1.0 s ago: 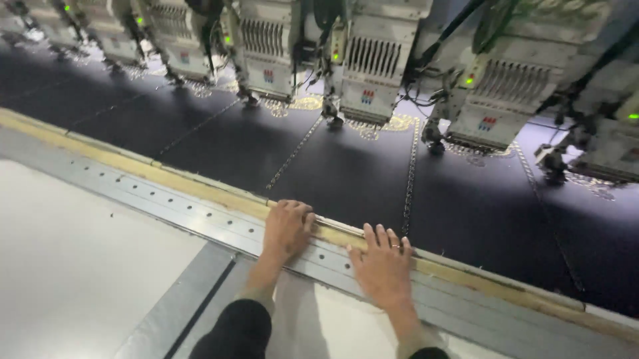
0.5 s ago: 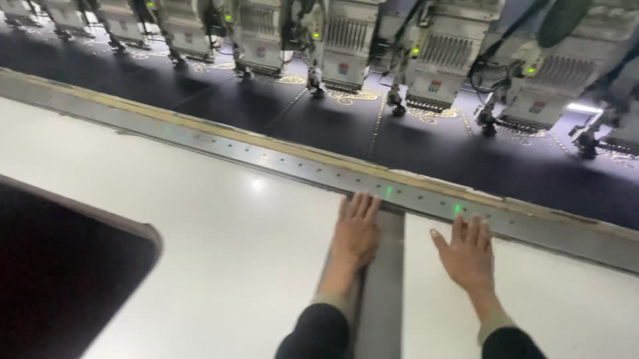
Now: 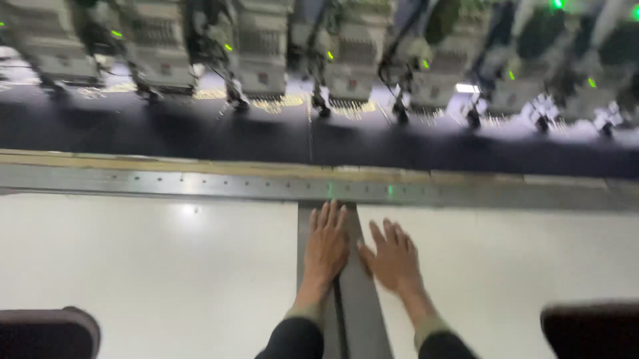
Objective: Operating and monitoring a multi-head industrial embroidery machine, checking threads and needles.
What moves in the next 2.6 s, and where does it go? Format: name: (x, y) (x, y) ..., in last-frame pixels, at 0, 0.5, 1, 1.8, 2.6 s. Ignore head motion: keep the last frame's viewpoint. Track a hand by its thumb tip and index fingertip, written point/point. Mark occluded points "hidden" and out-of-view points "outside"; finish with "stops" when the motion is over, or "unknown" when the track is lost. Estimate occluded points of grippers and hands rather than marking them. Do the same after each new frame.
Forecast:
left hand: (350, 232)/(348, 207) (361, 246)/(356, 219) (338, 159)/(332, 159) (339, 114)/(338, 109) (344, 104)/(346, 105)
right hand: (363, 244)/(375, 223) (370, 258)/(379, 235) (350, 177)/(355, 163) (337, 130)/(346, 124) (336, 131)/(349, 126)

